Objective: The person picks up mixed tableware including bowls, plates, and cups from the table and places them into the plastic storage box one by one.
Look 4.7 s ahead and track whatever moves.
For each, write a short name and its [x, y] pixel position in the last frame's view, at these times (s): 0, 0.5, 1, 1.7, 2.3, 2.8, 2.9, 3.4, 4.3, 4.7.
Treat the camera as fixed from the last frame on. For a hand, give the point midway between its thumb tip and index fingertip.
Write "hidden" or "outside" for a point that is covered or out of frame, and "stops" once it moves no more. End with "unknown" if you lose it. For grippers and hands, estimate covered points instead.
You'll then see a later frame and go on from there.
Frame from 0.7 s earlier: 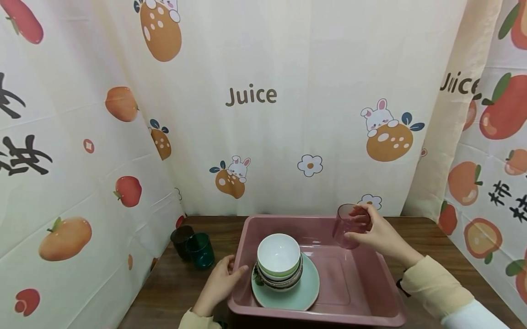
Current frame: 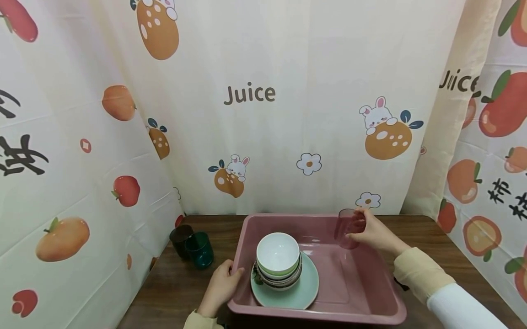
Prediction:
translucent pink cup: [349, 228] [343, 234] [341, 237] [340, 240] stops
right hand: [352, 225] [346, 234] [344, 237] [344, 239] [345, 237] [343, 233] [345, 232] [365, 234] [375, 261] [377, 264]

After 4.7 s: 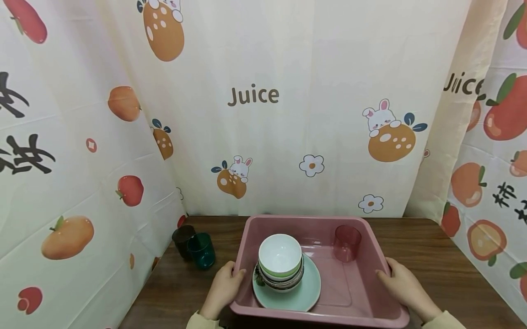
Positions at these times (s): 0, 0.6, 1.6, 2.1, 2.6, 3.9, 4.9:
translucent teal cup: [202, 251] [202, 251] [202, 251] [201, 250] [202, 250] [212, 233] [243, 240]
left hand: [243, 273] [240, 272] [192, 246] [195, 247] [197, 246] [208, 226] [242, 230]
right hand: [380, 267] [380, 269] [381, 269] [381, 269] [381, 269] [381, 264] [356, 225]

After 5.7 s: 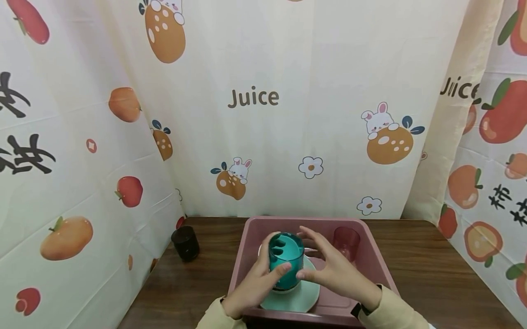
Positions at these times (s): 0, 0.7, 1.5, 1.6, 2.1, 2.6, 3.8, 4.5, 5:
translucent teal cup: [286, 260] [295, 264] [307, 254] [312, 251] [339, 232] [357, 231] [353, 262] [352, 267] [352, 267]
left hand: [285, 247] [294, 254] [286, 246] [280, 244] [243, 239] [239, 256] [244, 269] stops
right hand: [299, 250] [291, 258] [303, 249] [308, 245] [339, 226] [357, 226] [353, 261] [355, 271] [355, 271]

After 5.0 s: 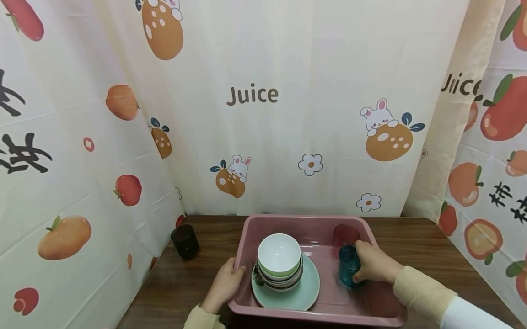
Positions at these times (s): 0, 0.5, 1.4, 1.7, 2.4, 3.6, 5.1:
left hand: [243, 268] [243, 268] [242, 269] [243, 268] [243, 268] [217, 248] [178, 231]
right hand: [355, 270] [356, 265] [372, 245] [375, 251] stops

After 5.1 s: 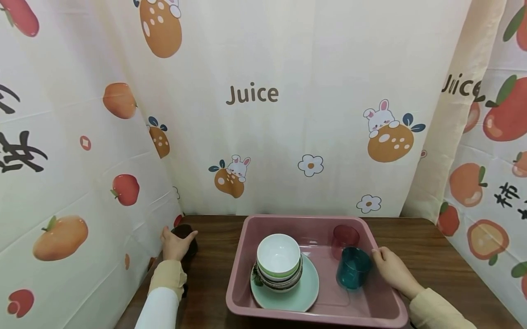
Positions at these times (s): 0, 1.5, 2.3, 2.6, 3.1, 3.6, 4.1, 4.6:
dark smoky brown cup: [184, 240] [204, 221] [232, 229] [246, 240] [263, 251] [277, 258] [281, 260] [284, 262]
left hand: [177, 230] [203, 211] [233, 219] [248, 230] [267, 240] [281, 249] [285, 251] [288, 252]
right hand: [376, 255] [376, 255] [376, 254] [376, 254] [375, 253] [378, 245] [379, 228] [335, 234]

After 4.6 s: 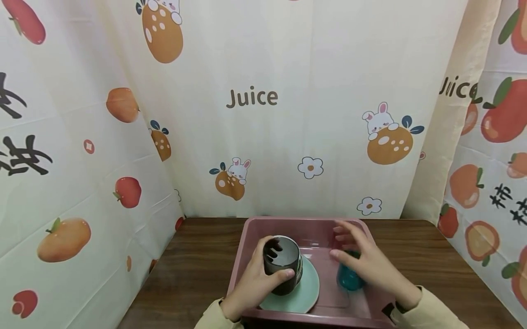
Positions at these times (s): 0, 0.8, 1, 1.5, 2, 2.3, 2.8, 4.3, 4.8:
dark smoky brown cup: [282, 265] [291, 264] [296, 264] [298, 266] [307, 261] [319, 256] [344, 247] [374, 266] [373, 275]
left hand: [286, 255] [296, 257] [300, 258] [302, 257] [290, 252] [269, 245] [246, 248] [244, 269] [244, 269]
right hand: [333, 238] [293, 264] [292, 263] [294, 262] [302, 256] [314, 250] [341, 243] [373, 259] [370, 271]

